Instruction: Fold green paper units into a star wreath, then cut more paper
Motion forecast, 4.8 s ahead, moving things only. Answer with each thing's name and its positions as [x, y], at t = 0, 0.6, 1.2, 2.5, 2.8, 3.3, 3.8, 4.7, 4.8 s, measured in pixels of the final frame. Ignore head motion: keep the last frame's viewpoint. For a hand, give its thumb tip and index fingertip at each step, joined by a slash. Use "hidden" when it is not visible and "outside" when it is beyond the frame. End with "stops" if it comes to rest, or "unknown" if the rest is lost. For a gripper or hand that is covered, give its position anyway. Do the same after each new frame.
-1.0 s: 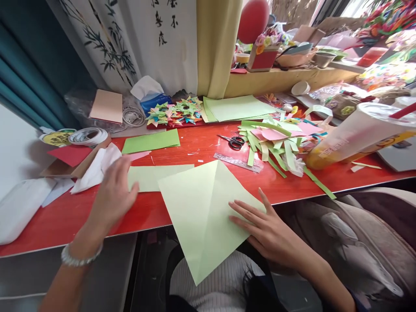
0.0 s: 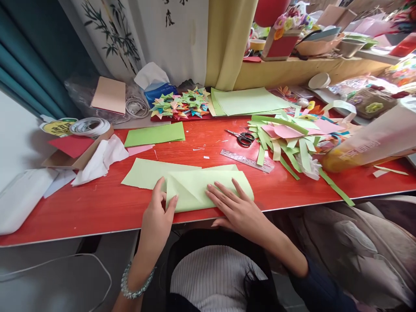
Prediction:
light green square paper sheet: [207, 188] [204, 187] [204, 189] [199, 188] [198, 188] [196, 185] stops
left hand: [176, 195]/[166, 178] [175, 195]/[177, 184] [176, 201]/[180, 190] [175, 201]/[179, 190] [174, 200]/[178, 189] [174, 200]/[177, 189] [173, 197]/[176, 187] stops
right hand: [211, 223]/[206, 192] [218, 201]/[204, 186] [215, 193]/[200, 183] [210, 194]/[198, 178] [210, 197]/[198, 177] [207, 189]/[195, 172] [206, 188]/[195, 172] unknown

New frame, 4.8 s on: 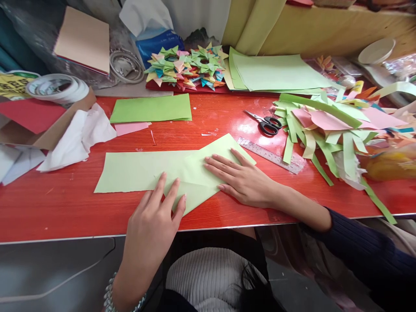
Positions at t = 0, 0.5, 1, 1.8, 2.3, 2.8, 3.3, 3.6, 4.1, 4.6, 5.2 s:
light green square paper sheet: [200, 175] [200, 170] [199, 174] [208, 181] [233, 192] [242, 190] [286, 232] [286, 232] [286, 232] [300, 228] [293, 215]
narrow light green paper rectangle: [136, 172] [136, 172] [136, 172] [136, 172] [164, 166] [150, 69] [244, 186] [243, 198] [242, 202] [250, 192] [251, 194]
left hand: [183, 197]/[178, 181] [208, 198]/[216, 185] [189, 215]/[205, 198] [127, 236]/[165, 217] [168, 159]/[168, 142] [154, 85]/[126, 109] [204, 139]/[202, 140] [205, 145]/[206, 147] [214, 134]/[206, 149] [222, 136]/[217, 119] [224, 136]/[220, 128]
right hand: [217, 188]/[204, 165] [218, 187]/[205, 165] [244, 181]/[232, 159] [240, 230]/[222, 205] [262, 250]/[246, 233] [238, 280]/[228, 199] [251, 171]/[238, 157] [251, 183]/[240, 160] [247, 186]/[236, 166] [254, 136]/[247, 137] [262, 134]/[256, 142]

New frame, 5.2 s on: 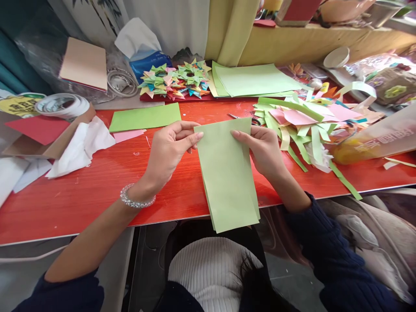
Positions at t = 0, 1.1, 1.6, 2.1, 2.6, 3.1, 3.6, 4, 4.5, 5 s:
light green square paper sheet: [251, 184] [250, 163] [241, 142] [222, 115] [216, 90] hidden [173, 47] [166, 49] [163, 44] [174, 47]
narrow light green paper rectangle: [226, 176] [225, 150] [211, 115] [189, 100] [166, 69] [111, 41] [132, 47] [133, 49] [130, 50] [143, 58]
black-handled scissors: [252, 120] [252, 120] [252, 120] [246, 123] [242, 108] [225, 148] stops
left hand: [204, 134]/[201, 128] [223, 153]/[219, 150] [211, 140]/[209, 136] [204, 137]/[202, 132] [192, 123]/[189, 119] [172, 109]/[166, 102] [178, 114]/[178, 112] [179, 113]/[177, 109] [175, 110]/[176, 105] [184, 118]/[181, 111]
right hand: [234, 130]/[232, 138] [241, 105]/[233, 113] [228, 141]/[226, 141] [249, 124]/[249, 123] [244, 119]/[239, 106] [226, 162]/[216, 147] [225, 157]/[209, 150] [226, 157]/[209, 150] [216, 156]/[215, 154] [216, 154]/[214, 152]

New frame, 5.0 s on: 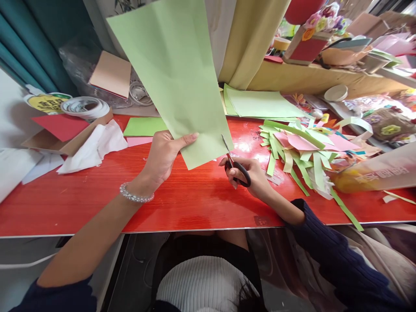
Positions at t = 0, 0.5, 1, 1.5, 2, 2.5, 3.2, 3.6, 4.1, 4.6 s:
light green square paper sheet: [214, 87] [216, 87] [221, 92] [222, 95] [222, 103] [226, 106] [228, 107] [229, 108] [231, 108] [225, 108]
narrow light green paper rectangle: [177, 82] [182, 89] [190, 97] [192, 100] [196, 110] [200, 111] [202, 115] [205, 118] [206, 122] [205, 130]
black-handled scissors: [233, 164] [234, 163] [235, 162] [235, 162] [238, 161] [237, 159] [236, 157] [238, 154] [239, 150] [238, 147]
left hand: [202, 134]/[199, 127] [204, 136]/[203, 131] [208, 141]/[206, 135] [210, 143]/[209, 135] [212, 147]/[212, 140] [213, 148]/[214, 140] [217, 149]/[216, 142] [216, 152]/[217, 145] [218, 154]/[218, 146] [220, 156]/[219, 149]
right hand: [225, 170]/[222, 167] [225, 168]/[224, 170] [228, 165]/[233, 177] [227, 165]/[234, 177] [231, 163]/[234, 177] [231, 162]/[235, 175] [230, 159]/[237, 171] [229, 157]/[236, 168] [228, 156]/[239, 165] [226, 153]/[243, 164]

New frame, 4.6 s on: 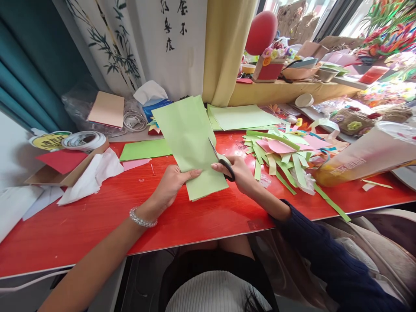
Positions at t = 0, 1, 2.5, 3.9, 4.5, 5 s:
light green square paper sheet: [204, 130] [206, 130] [210, 158] [204, 155] [225, 198] [229, 161]
narrow light green paper rectangle: [190, 149] [194, 153] [205, 162] [200, 156] [209, 160] [159, 187]
black-handled scissors: [220, 160] [221, 158] [224, 147] [239, 153] [240, 157] [241, 161]
left hand: [205, 170]/[206, 163] [207, 175]/[207, 167] [215, 182]/[214, 179] [208, 177]/[208, 170] [206, 169]/[203, 162] [151, 181]/[141, 164]
right hand: [210, 166]/[227, 174] [208, 159]/[228, 165] [209, 147]/[229, 155] [238, 156]/[240, 149] [215, 158]/[232, 166] [240, 160]/[239, 167]

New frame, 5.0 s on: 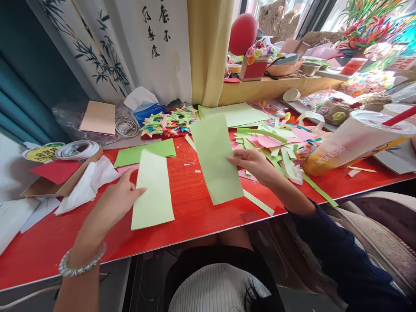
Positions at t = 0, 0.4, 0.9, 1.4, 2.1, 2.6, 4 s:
light green square paper sheet: [217, 159] [204, 180] [161, 179] [190, 199] [187, 195] [186, 181] [216, 189]
clear plastic ruler: [247, 175] [247, 175] [247, 175] [247, 175] [247, 175] [247, 175] [216, 181]
thin light green paper strip: [258, 203] [243, 208] [223, 215] hidden hidden hidden hidden
thin light green paper strip: [190, 142] [190, 142] [190, 142] [190, 142] [231, 125] hidden hidden
left hand: [145, 185]/[134, 169] [187, 180]/[182, 175] [154, 186]/[146, 181] [176, 197]/[176, 188] [164, 222]/[144, 207] [184, 212]/[197, 194] [198, 171]/[190, 160]
right hand: [226, 157]/[227, 164] [218, 175]/[209, 171] [263, 229]/[236, 218] [266, 128]/[272, 112] [264, 127]/[254, 113] [243, 160]/[234, 152] [212, 181]/[208, 172]

